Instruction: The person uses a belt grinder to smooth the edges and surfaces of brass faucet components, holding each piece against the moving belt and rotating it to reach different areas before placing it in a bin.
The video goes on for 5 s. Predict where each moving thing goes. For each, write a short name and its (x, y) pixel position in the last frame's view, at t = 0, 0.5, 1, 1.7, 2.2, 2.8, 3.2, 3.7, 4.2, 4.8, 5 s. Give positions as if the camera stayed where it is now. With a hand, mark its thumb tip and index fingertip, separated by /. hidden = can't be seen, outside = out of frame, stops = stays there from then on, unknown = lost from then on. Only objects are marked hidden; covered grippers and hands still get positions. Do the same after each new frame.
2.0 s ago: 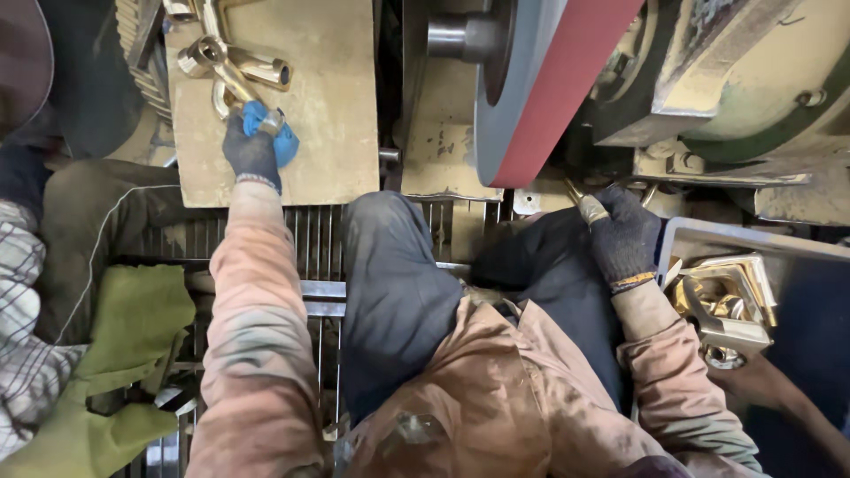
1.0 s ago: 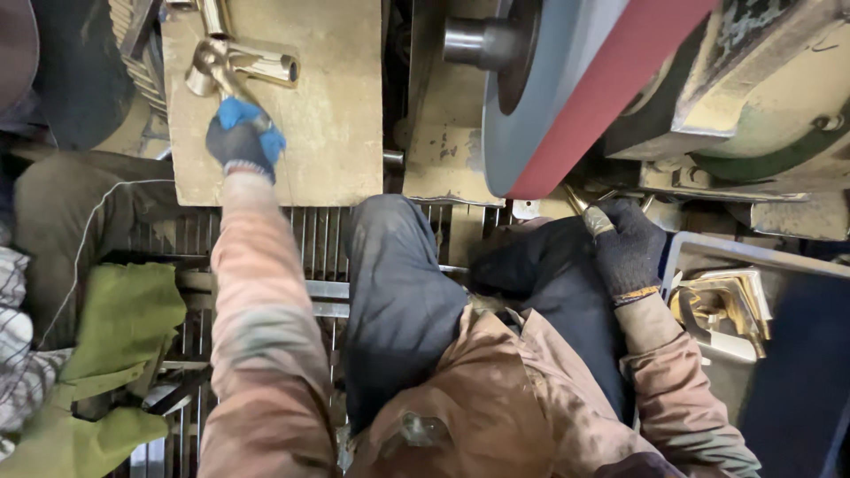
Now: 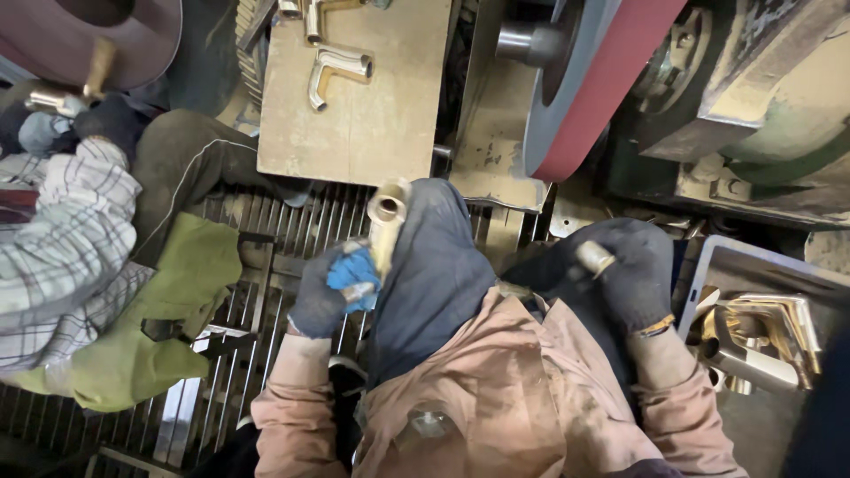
brass faucet spout: (385, 228) (532, 301) (548, 278) (534, 299) (533, 251) (531, 221) (525, 215) (522, 212) (525, 218) (548, 297) (547, 289)
blue cloth: (353, 276) (480, 305) (394, 259) (483, 266) (492, 232) (498, 212) (493, 212) (493, 211) (495, 211) (481, 281) (482, 279)
left hand: (373, 285)/(369, 244) (484, 278)/(489, 272) (411, 273)/(395, 239) (491, 259)/(506, 254) (502, 218)/(509, 210) (508, 208)/(513, 201) (502, 198)/(510, 190) (502, 211)/(512, 198) (512, 215)/(517, 201) (486, 260)/(499, 261) (491, 266)/(502, 258)
right hand: (584, 248)/(577, 248) (539, 276)/(523, 266) (567, 284)/(573, 245) (581, 288)/(553, 269) (584, 244)/(567, 239) (579, 219)/(554, 215) (569, 206)/(550, 203) (565, 203)/(547, 200) (570, 219)/(554, 211) (590, 276)/(581, 244) (605, 255)/(581, 232)

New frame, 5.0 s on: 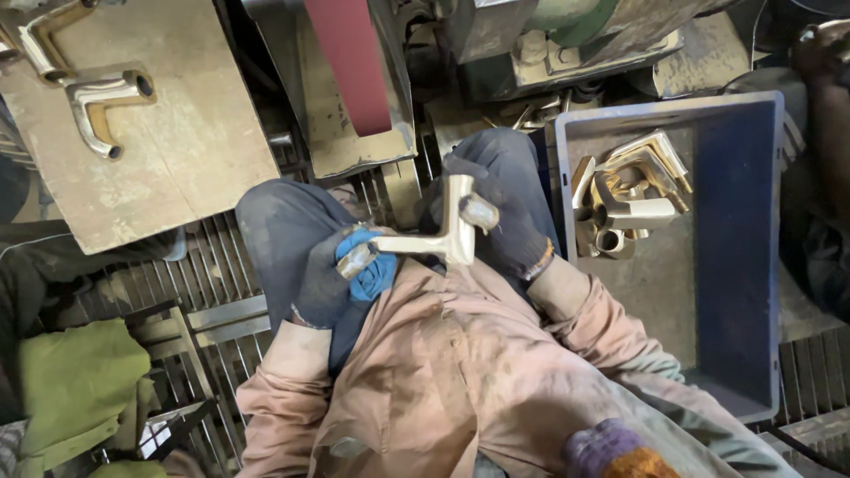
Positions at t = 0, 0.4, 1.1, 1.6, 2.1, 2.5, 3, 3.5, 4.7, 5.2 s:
brass faucet spout: (438, 244) (398, 167) (382, 149) (389, 149) (396, 155) (402, 161) (394, 146) (418, 168) (426, 180) (424, 170)
blue cloth: (368, 266) (351, 211) (349, 195) (357, 193) (353, 198) (355, 199) (355, 192) (371, 207) (367, 208) (371, 190)
left hand: (370, 249)/(381, 234) (350, 183)/(354, 175) (340, 159)/(350, 159) (344, 158)/(354, 160) (346, 168)/(349, 159) (357, 179)/(351, 157) (350, 159)/(357, 155) (361, 167)/(379, 168) (361, 192)/(362, 170) (369, 172)/(379, 158)
right hand: (480, 186)/(452, 171) (422, 119)/(411, 123) (406, 103)/(397, 128) (415, 101)/(401, 126) (422, 109)/(405, 123) (429, 117)/(417, 106) (426, 99)/(416, 127) (435, 148)/(426, 141) (436, 197)/(434, 164) (433, 198)/(436, 174)

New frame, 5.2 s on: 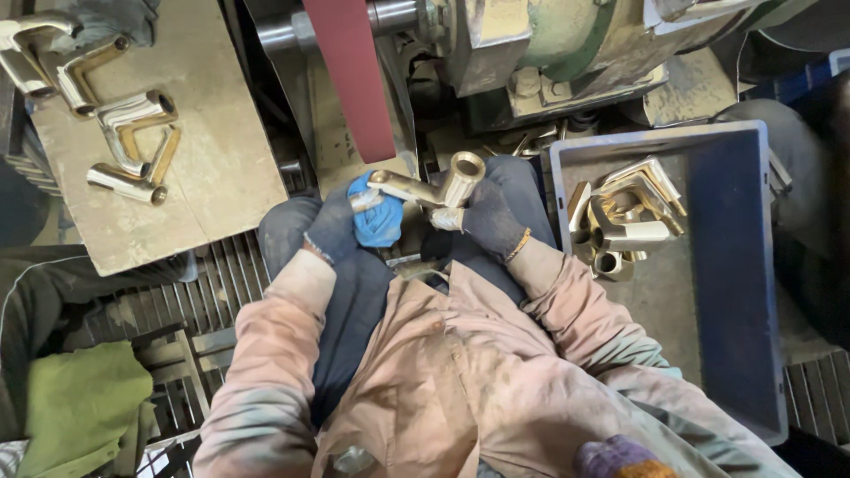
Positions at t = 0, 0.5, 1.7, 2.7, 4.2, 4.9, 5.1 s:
brass faucet spout: (428, 193) (430, 186) (423, 167) (415, 165) (404, 167) stops
blue cloth: (376, 212) (388, 204) (363, 206) (366, 208) (357, 214) stops
left hand: (375, 195)/(384, 181) (385, 179)/(394, 176) (367, 194)/(366, 174) (371, 189)/(373, 176) (356, 193)/(354, 179) (349, 194)/(345, 178) (347, 195)/(344, 181)
right hand: (436, 219)/(439, 196) (433, 206)/(440, 189) (435, 185)/(436, 159) (427, 166)/(430, 145) (419, 164)/(415, 139) (417, 166)/(412, 139) (413, 163)/(407, 146)

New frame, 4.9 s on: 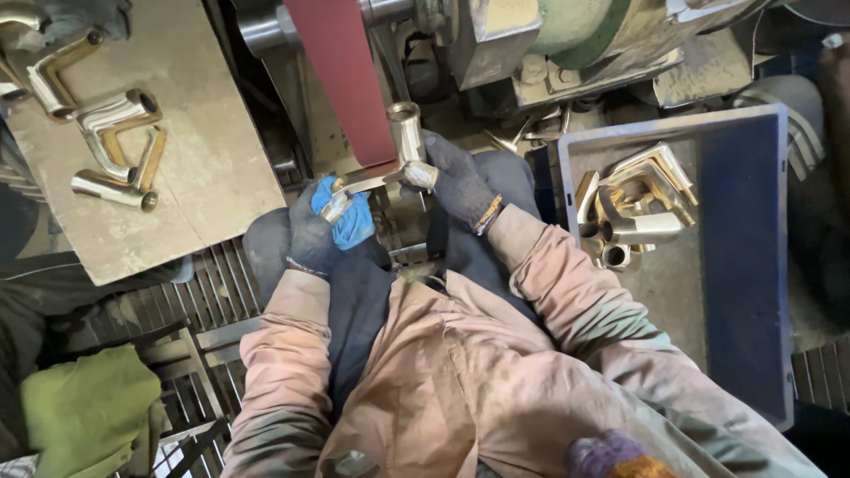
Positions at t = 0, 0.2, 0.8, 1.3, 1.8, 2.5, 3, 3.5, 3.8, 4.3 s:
brass faucet spout: (393, 167) (395, 169) (400, 175) (434, 238) (393, 177) (397, 179) (434, 237) (517, 244) (571, 245) (661, 225)
blue cloth: (347, 215) (347, 218) (353, 227) (368, 290) (344, 228) (343, 221) (370, 236) (373, 230) (376, 230) (382, 230)
left hand: (343, 194)/(337, 178) (340, 195)/(337, 181) (351, 201)/(354, 196) (382, 283)/(378, 255) (355, 221)/(344, 196) (347, 204)/(339, 185) (372, 220)/(375, 198) (379, 220)/(386, 206) (387, 225)/(390, 205) (390, 226)/(395, 207)
right hand: (411, 166)/(405, 137) (406, 162)/(400, 144) (418, 164)/(411, 163) (447, 253)/(441, 201) (413, 188)/(410, 156) (413, 194)/(411, 172) (443, 268)/(437, 228) (507, 279)/(524, 234) (574, 266)/(581, 237) (676, 231)/(669, 227)

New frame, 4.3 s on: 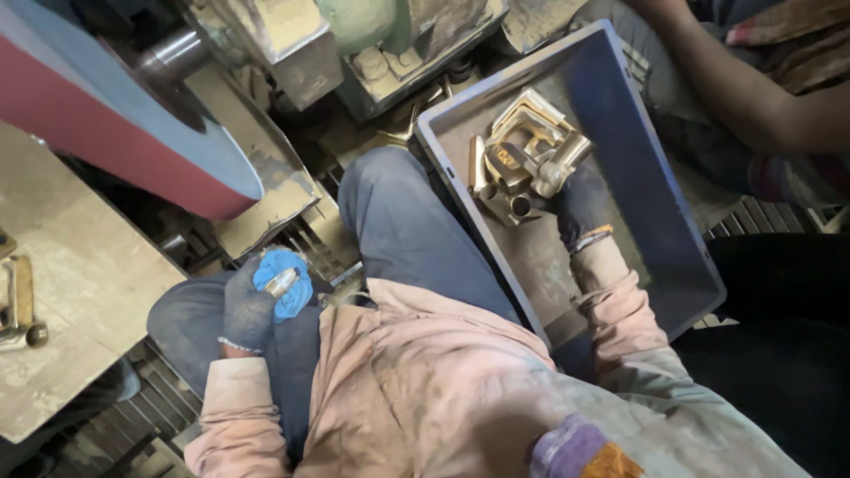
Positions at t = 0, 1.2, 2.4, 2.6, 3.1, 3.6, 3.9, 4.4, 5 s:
left hand: (290, 274)/(289, 253) (293, 276)/(288, 256) (299, 283)/(292, 284) (299, 283)/(290, 272) (302, 286)/(287, 269) (301, 286)/(286, 266) (300, 285)/(286, 265) (297, 285)/(291, 266) (297, 284)/(285, 263)
right hand: (549, 164)/(545, 162) (548, 152)/(547, 156) (340, 185)/(345, 176) (346, 184)/(352, 176) stops

